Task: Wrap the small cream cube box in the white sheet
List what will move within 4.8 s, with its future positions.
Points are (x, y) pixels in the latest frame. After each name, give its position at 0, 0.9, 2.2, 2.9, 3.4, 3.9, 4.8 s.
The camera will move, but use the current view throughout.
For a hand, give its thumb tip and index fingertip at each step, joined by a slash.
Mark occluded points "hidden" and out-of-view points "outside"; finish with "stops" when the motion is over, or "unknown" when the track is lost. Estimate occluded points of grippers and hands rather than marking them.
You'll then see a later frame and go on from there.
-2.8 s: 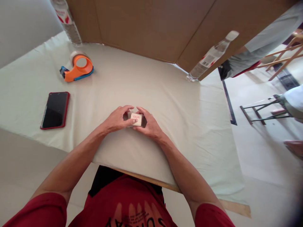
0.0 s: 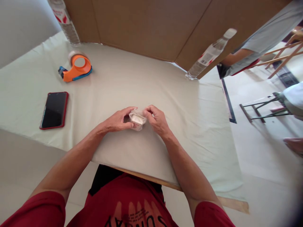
translucent white wrapping sheet: (137, 119) (142, 118) (144, 110) (143, 108) (142, 110) (141, 110) (138, 117)
left hand: (136, 125)/(138, 109) (138, 120)/(139, 110) (135, 113)/(133, 105) (122, 108)/(122, 109) (132, 113)/(130, 102) (128, 119)/(132, 117) (138, 132)/(139, 108)
right hand: (144, 111)/(144, 115) (155, 102)/(154, 108) (156, 107)/(156, 107) (156, 109)/(156, 105) (156, 109)/(157, 105) (157, 109)/(158, 104) (138, 123)/(137, 112)

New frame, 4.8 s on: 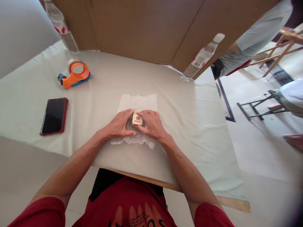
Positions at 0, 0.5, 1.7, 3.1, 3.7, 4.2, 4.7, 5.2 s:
small cream cube box with red logo: (137, 119) (165, 108) (165, 108) (165, 108) (165, 108) (164, 106) (137, 118) (135, 120)
left hand: (136, 134)/(136, 111) (136, 134)/(135, 113) (137, 134)/(136, 115) (136, 134)/(136, 115) (132, 129)/(132, 114) (131, 130)/(131, 113) stops
right hand: (136, 126)/(135, 114) (162, 110)/(166, 101) (132, 94)/(128, 93) (135, 112)/(133, 107) (144, 118)/(144, 110) (159, 111)/(166, 100) (136, 124)/(137, 111) (133, 126)/(135, 114)

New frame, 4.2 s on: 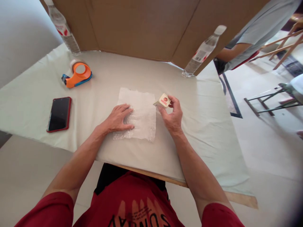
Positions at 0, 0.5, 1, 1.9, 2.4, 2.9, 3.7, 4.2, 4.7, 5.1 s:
small cream cube box with red logo: (164, 102) (137, 115) (136, 117) (136, 116) (136, 117) (136, 117) (138, 117) (137, 119) (137, 120) (134, 121)
translucent white wrapping sheet: (136, 115) (136, 115) (136, 115) (136, 115) (136, 115) (135, 112) (137, 108) (135, 110) stops
left hand: (132, 127)/(132, 110) (132, 128)/(133, 109) (131, 128)/(132, 110) (127, 120)/(131, 107) (125, 136)/(131, 125) (130, 128)/(131, 129) (137, 115)/(133, 117) stops
right hand: (159, 107)/(166, 96) (137, 121)/(138, 107) (134, 122)/(136, 110) (137, 124)/(136, 109) (139, 123)/(137, 108) (146, 115)/(142, 109) (142, 118)/(142, 119) (142, 118)/(143, 119) (154, 110)/(154, 110) (137, 121)/(135, 118)

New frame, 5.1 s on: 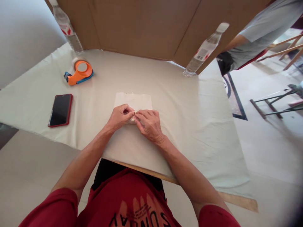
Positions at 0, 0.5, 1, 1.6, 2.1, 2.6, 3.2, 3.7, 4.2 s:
left hand: (134, 113)/(132, 114) (119, 115)/(119, 112) (116, 116)/(112, 110) (123, 115)/(111, 117) (124, 115)/(121, 116) (120, 114)/(119, 113) (124, 111)/(123, 110) (124, 115)/(122, 115) (124, 114)/(122, 113)

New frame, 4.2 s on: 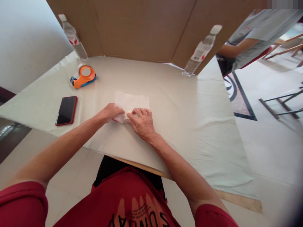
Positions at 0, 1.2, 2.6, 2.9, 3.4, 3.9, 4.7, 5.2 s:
small cream cube box with red logo: (127, 116) hidden (135, 116) stops
translucent white wrapping sheet: (131, 106) (137, 103) (139, 109) stops
left hand: (123, 113)/(121, 113) (129, 113)/(132, 113) (131, 114)/(135, 109) (130, 114)/(134, 109) (130, 114)/(134, 110) (130, 114)/(134, 110) (130, 114)/(132, 112) (131, 114)/(132, 113)
right hand: (130, 118)/(128, 116) (134, 118)/(131, 116) (146, 114)/(153, 107) (141, 114)/(149, 107) (149, 117)/(154, 114) (144, 116)/(148, 111) (142, 117)/(146, 105) (139, 112)/(145, 102)

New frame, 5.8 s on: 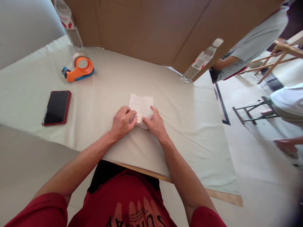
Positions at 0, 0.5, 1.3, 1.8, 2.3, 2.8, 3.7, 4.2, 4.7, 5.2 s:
left hand: (134, 116)/(136, 115) (134, 116)/(136, 115) (136, 116)/(138, 116) (136, 116)/(138, 118) (134, 117)/(138, 114) (136, 118)/(138, 113) (137, 117)/(138, 113) (138, 117)/(143, 111) (138, 117)/(143, 112) (138, 118)/(141, 114)
right hand: (143, 118)/(150, 106) (144, 117)/(148, 105) (142, 113)/(148, 103) (142, 113)/(148, 103) (143, 119)/(143, 107) (138, 122)/(139, 106) (147, 107)/(144, 103) (139, 106)/(136, 106) (139, 106)/(135, 107) (143, 103)/(142, 101)

